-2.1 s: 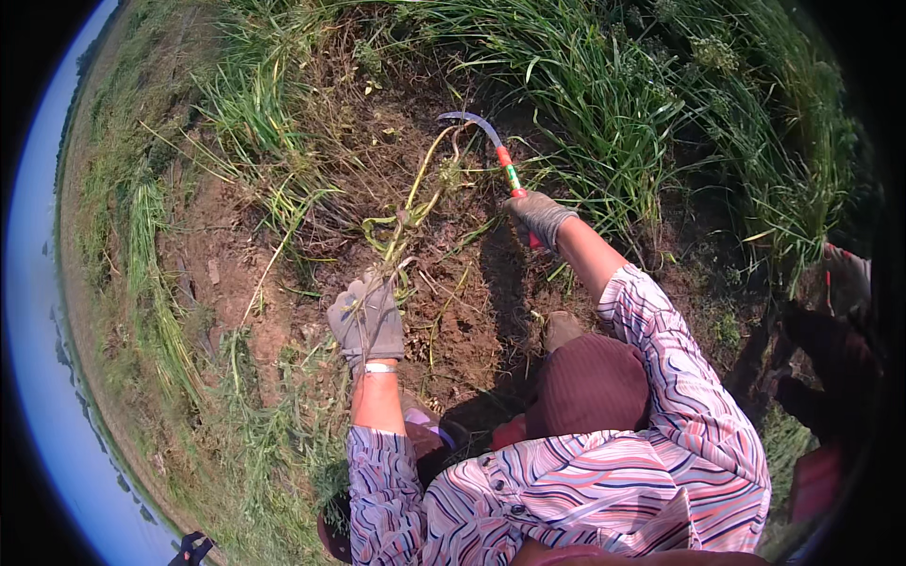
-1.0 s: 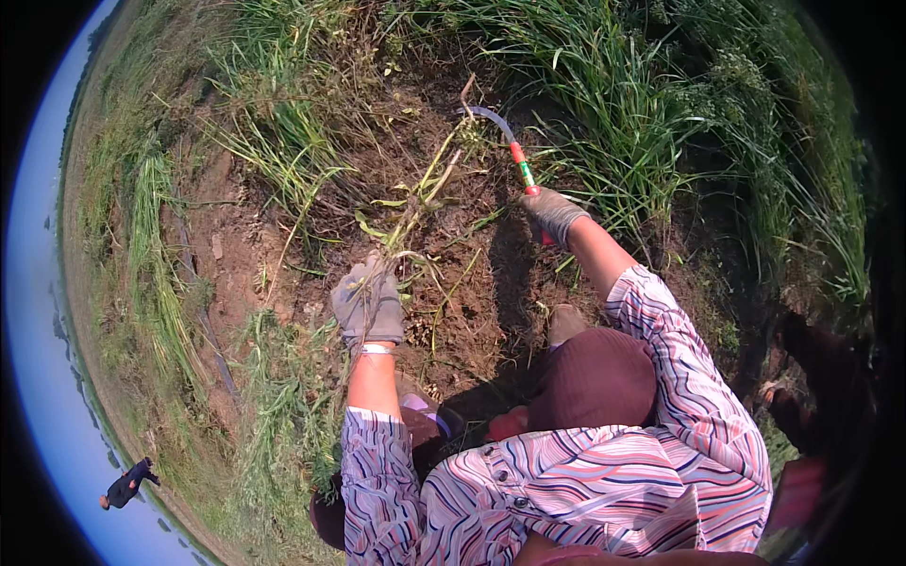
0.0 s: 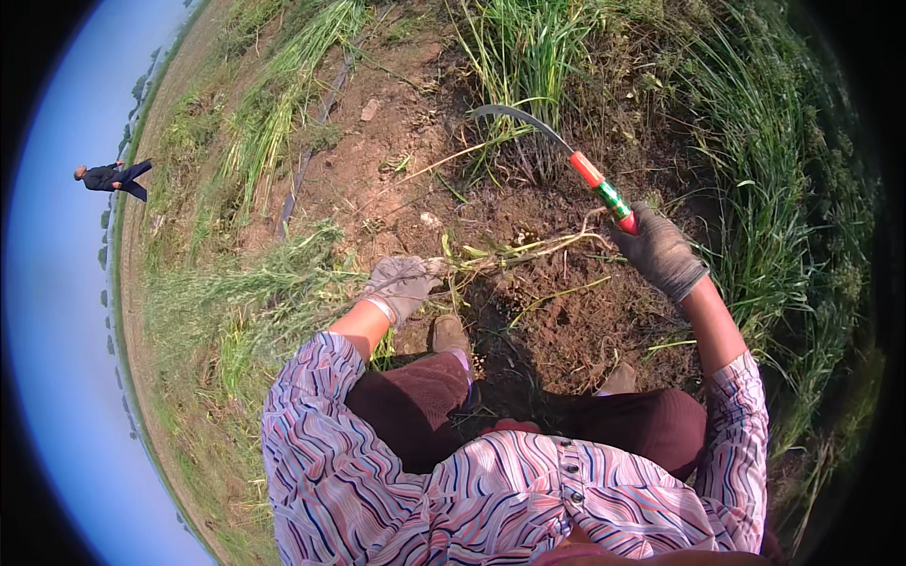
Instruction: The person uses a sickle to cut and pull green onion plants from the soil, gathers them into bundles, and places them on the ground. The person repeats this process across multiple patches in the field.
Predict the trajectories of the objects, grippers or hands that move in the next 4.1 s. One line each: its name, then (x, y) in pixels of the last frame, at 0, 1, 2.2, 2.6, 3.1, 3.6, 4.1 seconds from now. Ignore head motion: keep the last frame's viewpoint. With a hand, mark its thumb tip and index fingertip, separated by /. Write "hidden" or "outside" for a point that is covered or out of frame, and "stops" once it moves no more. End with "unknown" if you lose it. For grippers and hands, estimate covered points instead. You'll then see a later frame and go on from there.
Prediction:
sickle with red and green handle: (576, 158) (584, 124) (526, 213) (520, 270) (530, 295) (533, 308) (536, 315)
tall feathery weed with long stalks: (382, 279) (343, 277) (251, 356) stops
left hand: (438, 275)/(434, 271) (443, 266)/(444, 258) (294, 397)/(292, 391) (324, 344)/(315, 326) (437, 360)/(445, 350) (444, 353)/(451, 343) (450, 365)/(444, 351)
right hand: (615, 234)/(626, 222) (628, 210)/(645, 201) (566, 305)/(592, 291) (574, 325)/(590, 308) (581, 340)/(596, 321) (591, 346)/(603, 328) (595, 353)/(604, 340)

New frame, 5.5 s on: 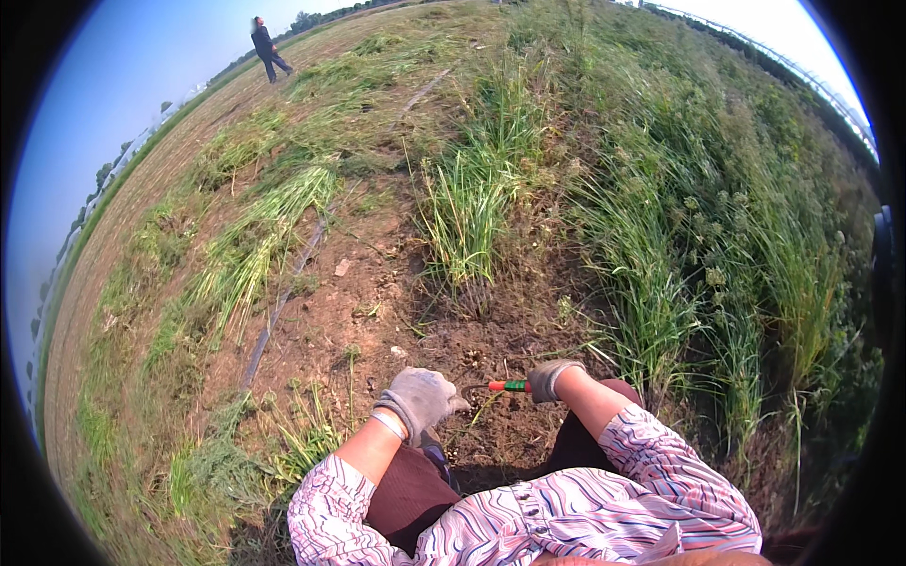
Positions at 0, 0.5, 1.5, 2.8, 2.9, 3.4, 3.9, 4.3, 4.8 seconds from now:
sickle with red and green handle: (493, 385) (489, 385) (491, 383) (553, 308) (552, 315) (553, 334) (548, 342) (610, 371) (569, 319)
thin dry brown stalks: hidden hidden hidden hidden hidden (487, 285) (489, 314) (502, 324) (532, 267)
left hand: (468, 406)/(441, 403) (457, 400)/(433, 399) (423, 406)/(423, 405) (525, 346)/(545, 340) (533, 327)/(552, 324) (505, 293)/(505, 287) (491, 314)/(487, 317) (498, 316)/(497, 318) (536, 289)/(537, 284)
right hand: (541, 398)/(542, 394) (539, 397)/(540, 392) (542, 398)/(544, 394) (556, 342)/(562, 348) (552, 344)/(559, 350) (560, 368)/(564, 373) (560, 378)/(564, 382) (609, 409)/(613, 412) (575, 355)/(579, 361)

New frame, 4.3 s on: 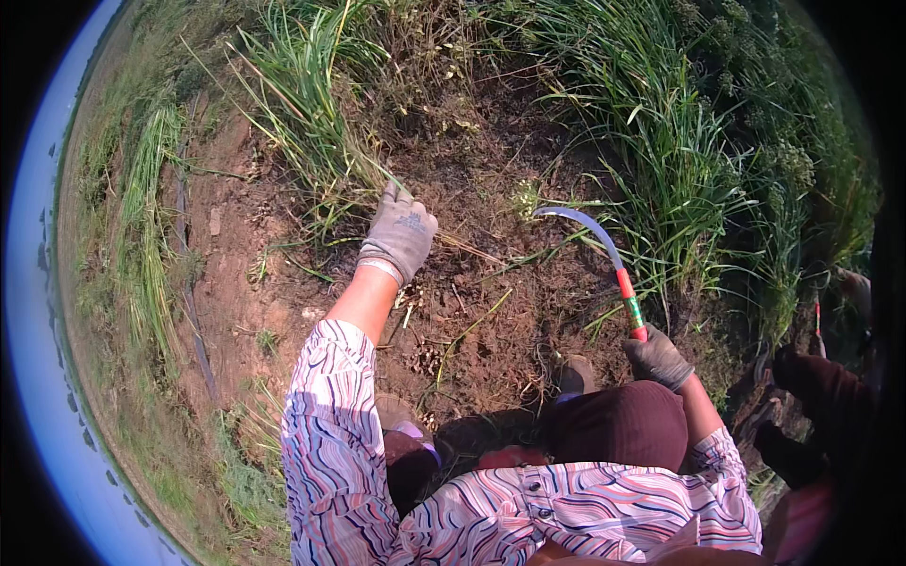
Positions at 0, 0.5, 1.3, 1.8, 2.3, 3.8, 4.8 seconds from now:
sickle with red and green handle: (621, 273) (545, 203) (591, 275) (443, 160) (399, 185) (490, 212) (515, 280)
thin dry brown stalks: (432, 233) (455, 120) (397, 268) (305, 351) (338, 222) hidden hidden
large bunch of green onions: (314, 120) (314, 120) (314, 120) (314, 120) (314, 120) (289, 242) (274, 256)
left hand: (420, 226)/(420, 226) (472, 162)/(473, 148) (392, 269)/(393, 267) (300, 357)/(304, 351) (341, 220)/(350, 201) (335, 233)/(331, 220) (339, 261)/(339, 262)
right hand: (624, 343)/(630, 342) (565, 272)/(574, 277) (602, 344)/(607, 341) (473, 224)/(481, 221) (438, 251)/(448, 243) (512, 284)/(523, 281) (542, 325)/(546, 323)

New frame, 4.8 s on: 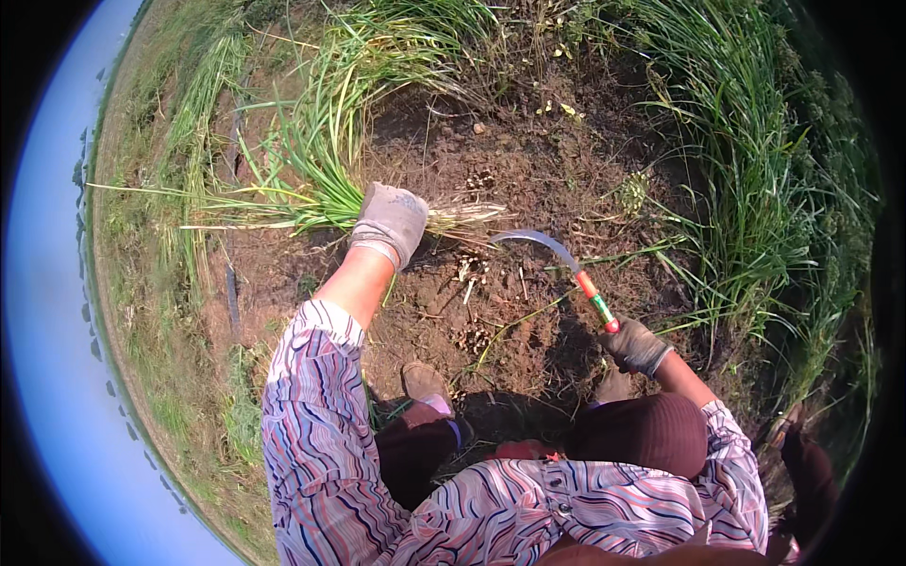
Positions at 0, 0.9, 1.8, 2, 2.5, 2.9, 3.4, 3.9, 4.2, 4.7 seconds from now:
sickle with red and green handle: (580, 276) (509, 173) (630, 209) (703, 164) (469, 220) (502, 239) (493, 231) (487, 231) (491, 238) (474, 278)
large bunch of green onions: (340, 202) (347, 182) (234, 358) (213, 455) (289, 478) (321, 410) (330, 417) (330, 417) (330, 417) (334, 401)
left hand: (409, 220)/(408, 221) (408, 189)/(407, 188) (287, 371)/(287, 369) (257, 440)/(257, 439) (343, 478)/(343, 475) (379, 441)/(372, 424) (386, 455)/(381, 433) (348, 459)/(339, 449) (377, 433)/(358, 438) (364, 420)/(363, 418)
right hand: (597, 327)/(600, 326) (540, 231)/(547, 234) (638, 305)/(648, 304) (693, 294)/(702, 294) (560, 378)/(583, 363) (547, 336)/(567, 327) (543, 319)/(564, 317) (541, 322)/(563, 317) (543, 327)/(564, 319) (517, 366)/(538, 351)

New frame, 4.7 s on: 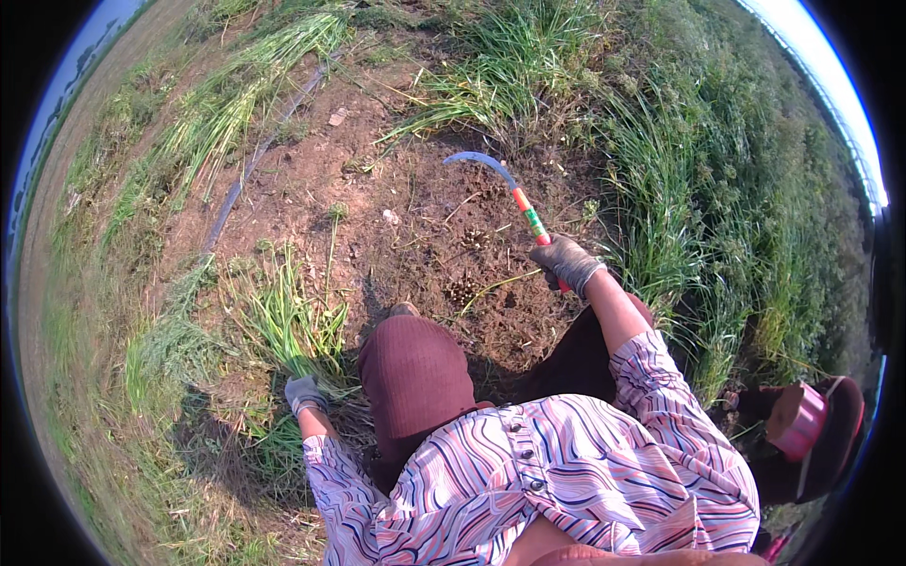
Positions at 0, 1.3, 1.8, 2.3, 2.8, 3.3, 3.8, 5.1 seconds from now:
large bunch of green onions: (287, 340) (253, 383) (273, 363) stops
small bunch of green onions: (276, 450) (276, 450) (276, 450) (276, 450) (276, 450) (256, 449) (253, 452) (267, 401)
left hand: (306, 375)/(302, 374) (275, 389)/(268, 382) (303, 397)/(284, 390) (335, 425)/(323, 423) (319, 415)/(314, 431) (279, 455)/(283, 454) (295, 449)/(291, 441) (304, 414)/(308, 416)
right hand: (526, 252)/(535, 252) (528, 246)/(537, 247) (534, 246)/(543, 245) (536, 246)/(544, 245) (544, 247)/(554, 246) (529, 252)/(538, 251) (532, 252)/(541, 253) (530, 256)/(543, 257)

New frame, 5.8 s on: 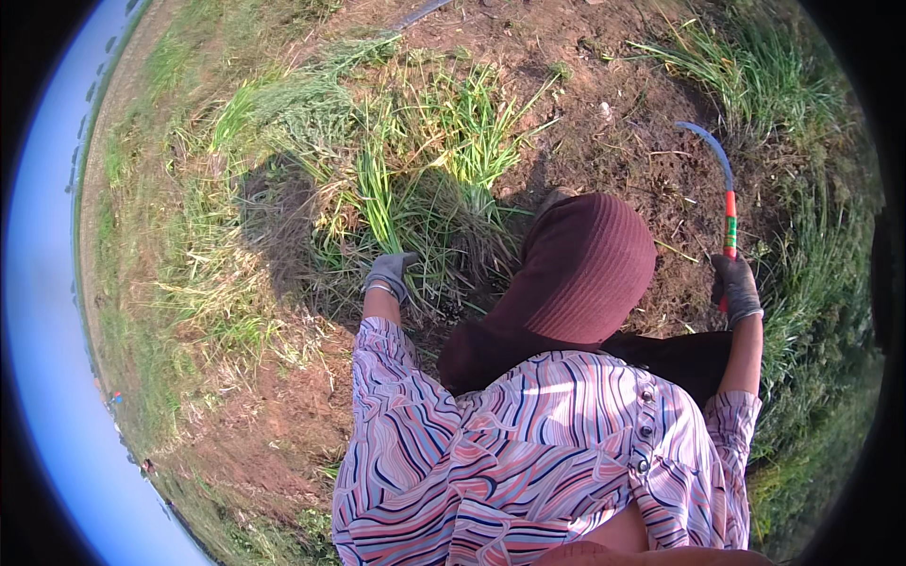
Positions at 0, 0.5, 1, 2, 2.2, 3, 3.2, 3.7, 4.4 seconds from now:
small bunch of green onions: (379, 212) (381, 213) (290, 204) (376, 222) (363, 226) (370, 218) (363, 216) (367, 216) (84, 187)
left hand: (406, 261)/(399, 261) (420, 263)/(407, 267) (295, 217)/(306, 206) (427, 252)/(420, 261) (410, 251)/(401, 257) (402, 263)/(397, 256) (404, 254)/(396, 248) (382, 267)/(377, 271) (56, 189)/(84, 144)

